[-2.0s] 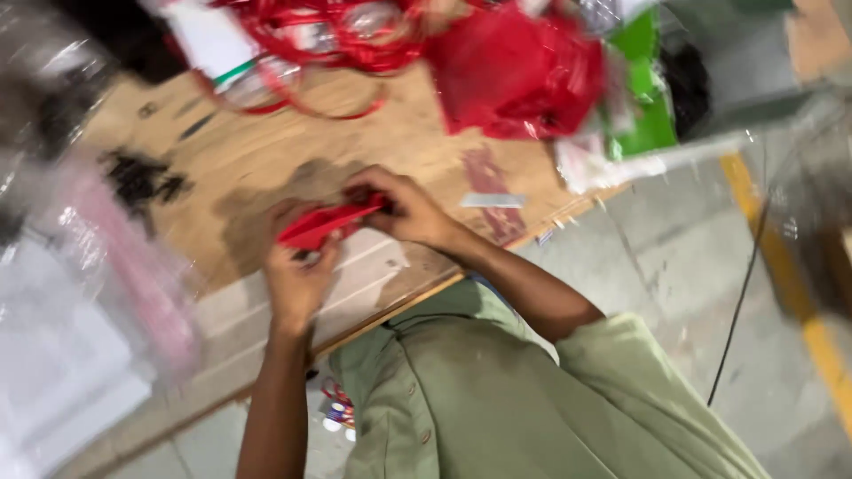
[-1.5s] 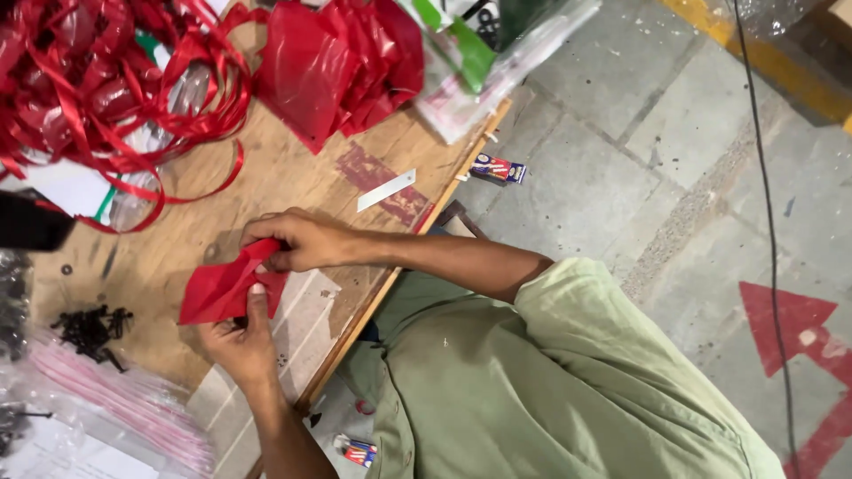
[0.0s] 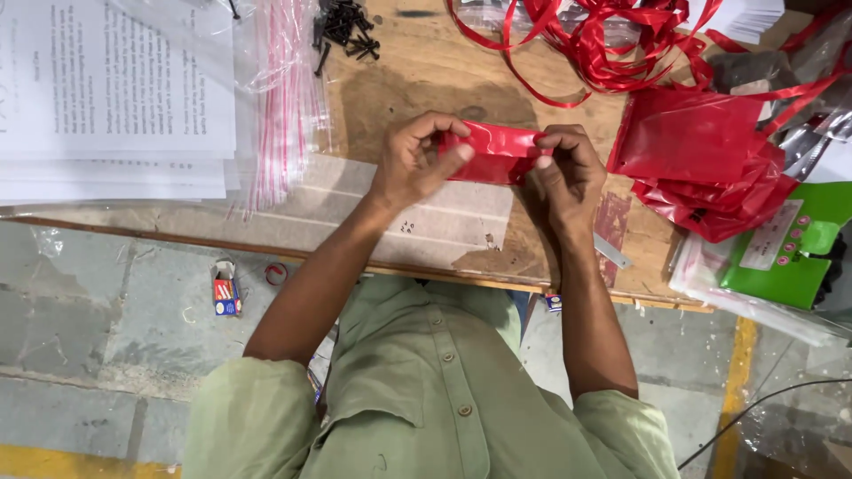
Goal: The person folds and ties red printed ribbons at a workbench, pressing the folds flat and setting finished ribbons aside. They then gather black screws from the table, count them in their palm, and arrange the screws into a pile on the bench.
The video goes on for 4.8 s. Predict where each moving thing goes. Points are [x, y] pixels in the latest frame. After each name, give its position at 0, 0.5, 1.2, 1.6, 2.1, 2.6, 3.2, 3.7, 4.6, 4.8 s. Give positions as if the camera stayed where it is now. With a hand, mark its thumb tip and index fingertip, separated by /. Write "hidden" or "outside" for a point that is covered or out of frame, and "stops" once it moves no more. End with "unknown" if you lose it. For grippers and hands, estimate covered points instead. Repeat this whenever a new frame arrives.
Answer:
red plastic hardware pouch: [495, 153] [494, 164] [501, 167] [494, 168] [497, 168] [487, 167] [514, 151] [518, 158] [502, 193] [498, 193]
left hand: [461, 144]/[464, 136] [466, 149]/[461, 129] [462, 159]/[467, 148] [468, 157]/[462, 141] [450, 158]/[468, 147] [484, 173]/[489, 143] [483, 167]/[494, 143] [487, 180]/[497, 161] [489, 200]/[494, 183] [485, 196]/[490, 176]
right hand: [542, 157]/[543, 146] [536, 157]/[540, 151] [543, 164]/[542, 153] [531, 158]/[537, 152] [538, 165]/[528, 155] [529, 158]/[525, 153] [505, 161]/[505, 146] [522, 155]/[522, 105] [511, 196]/[514, 183] [505, 203]/[504, 185]

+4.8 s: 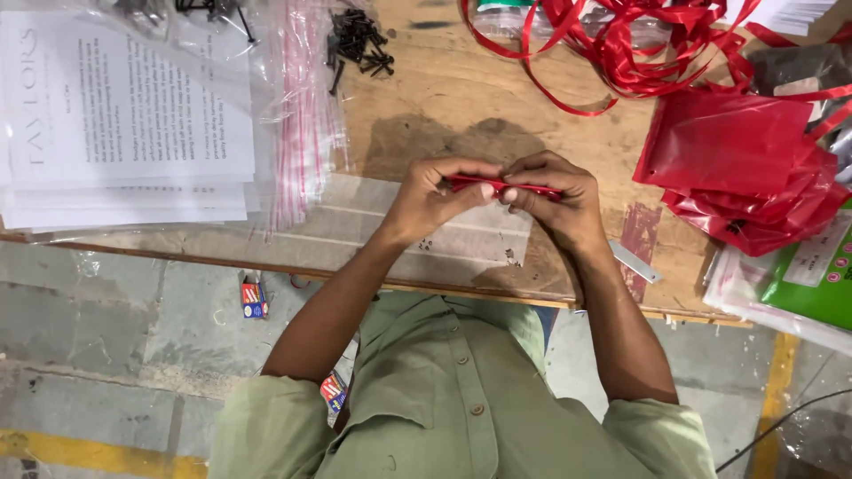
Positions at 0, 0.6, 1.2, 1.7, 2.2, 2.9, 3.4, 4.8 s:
red plastic hardware pouch: [502, 188] [502, 184] [512, 179] [502, 187] [504, 193] [502, 200] [423, 226] [340, 306]
left hand: [489, 191]/[494, 171] [482, 183]/[491, 160] [494, 187]/[501, 161] [480, 186]/[489, 170] [488, 194]/[496, 179] [486, 205]/[495, 188] [403, 231]/[408, 212] [316, 308]/[327, 284]
right hand: [510, 198]/[508, 180] [513, 195]/[513, 171] [527, 183]/[524, 169] [510, 205]/[507, 178] [515, 190]/[508, 180] [515, 197]/[510, 187] [439, 217]/[440, 212] [353, 319]/[348, 312]

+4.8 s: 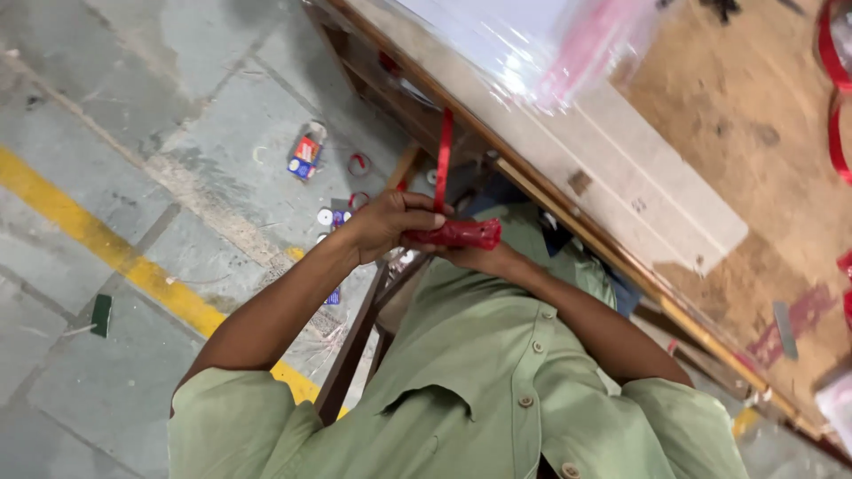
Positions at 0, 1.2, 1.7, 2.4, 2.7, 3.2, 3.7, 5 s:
red plastic hardware pouch: [453, 234] [536, 228] [541, 217] [735, 305] [747, 286] [734, 297] [712, 297] [745, 244]
long red satin ribbon: [443, 162] [517, 189] [515, 194] [626, 224] [631, 217] [644, 224] [616, 233] [588, 245]
left hand: [436, 223]/[446, 205] [518, 207]/[529, 206] [519, 198]/[530, 195] [718, 281]/[733, 264] [733, 268]/[734, 251] [711, 272]/[725, 262] [715, 293]/[739, 283] [752, 279]/[766, 268]
right hand: [434, 250]/[429, 241] [560, 269]/[607, 210] [623, 293]/[621, 280] [754, 309]/[746, 301] [754, 314]/[759, 308] [751, 316]/[777, 303] [727, 275]/[722, 273] [765, 238]/[747, 251]

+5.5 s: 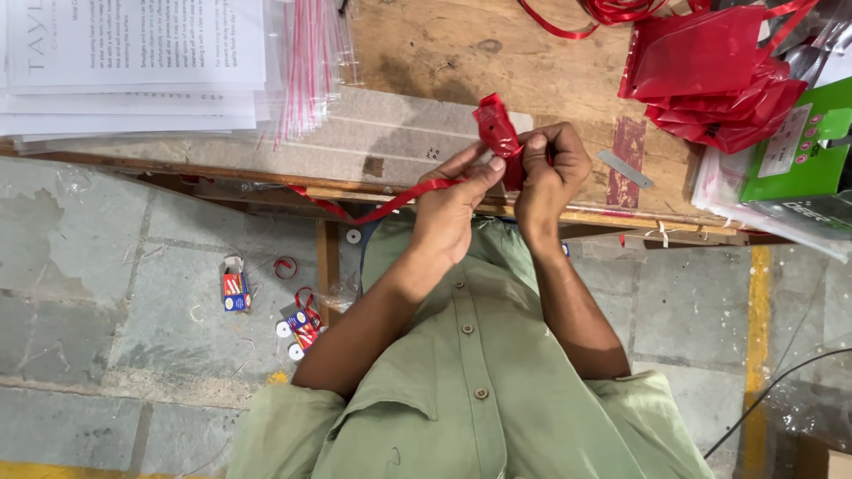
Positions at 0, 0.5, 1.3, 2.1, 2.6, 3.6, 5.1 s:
red plastic hardware pouch: [503, 144] [499, 169] [490, 171] [489, 146] [469, 161] [479, 151] [451, 173]
long red satin ribbon: [389, 206] [384, 196] [374, 234] [413, 228] [379, 235] [477, 154] [303, 258]
left hand: [491, 165]/[484, 140] [489, 177]/[492, 183] [484, 183]/[475, 177] [495, 305]/[497, 280] [478, 179]/[472, 164] [469, 160]/[479, 160] [463, 175]/[462, 166]
right hand: [534, 132]/[527, 146] [517, 149]/[509, 143] [512, 151]/[502, 160] [526, 114]/[516, 130] [504, 130]/[498, 143] [484, 186]/[482, 169] [484, 181]/[473, 168]

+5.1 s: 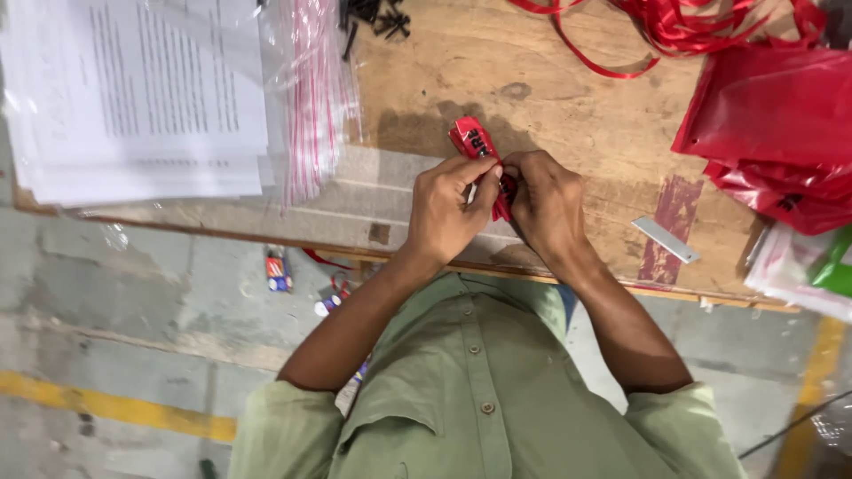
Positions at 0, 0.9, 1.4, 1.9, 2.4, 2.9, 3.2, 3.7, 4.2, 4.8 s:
red plastic hardware pouch: [485, 165] [479, 172] [480, 167] [483, 161] [475, 171] [468, 167] [469, 179] [474, 181] [470, 187] [475, 178]
long red satin ribbon: [317, 257] [456, 176] [348, 261] [355, 260] [415, 239] [409, 256] [408, 257] [403, 264] [393, 259] [402, 263]
left hand: [497, 170]/[498, 159] [477, 174]/[480, 156] [470, 179]/[472, 158] [468, 171]/[469, 153] [464, 166]/[468, 174] [448, 175]/[452, 175] [452, 173]/[462, 171] [451, 180]/[457, 175] [448, 191]/[452, 186] [450, 186]/[458, 195]
right hand: [523, 174]/[511, 160] [513, 167]/[489, 153] [487, 152]/[476, 148] [484, 179]/[482, 137] [491, 193]/[494, 163] [489, 168]/[485, 158] [482, 174]/[481, 174] [495, 169]/[504, 167] [499, 192]/[492, 192] [473, 232]/[458, 210]

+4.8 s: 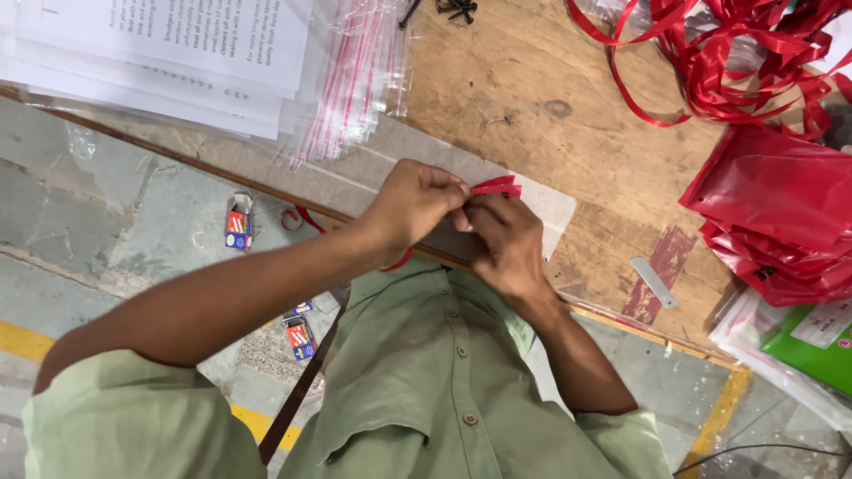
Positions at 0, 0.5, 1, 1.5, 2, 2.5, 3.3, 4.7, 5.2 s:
red plastic hardware pouch: [490, 193] [480, 205] [484, 216] [477, 212] [484, 216] [488, 217] [499, 190] [491, 180] outside
long red satin ribbon: [398, 262] [337, 234] [343, 235] [353, 244] [358, 248] [369, 242] [369, 243] [345, 237] [511, 117]
left hand: [464, 195]/[469, 206] [475, 220]/[477, 212] [479, 213]/[475, 209] [481, 218]/[486, 202] [483, 218]/[488, 203] [484, 216]/[495, 206] [484, 194]/[489, 181] [481, 192]/[482, 189] [448, 209]/[449, 188]
right hand: [476, 246]/[467, 221] [502, 195]/[492, 180] [504, 221]/[486, 195] [501, 213]/[490, 195] [497, 199]/[491, 194] [490, 199]/[488, 197] [506, 224]/[512, 194] [496, 214]/[513, 174] [621, 25]/outside

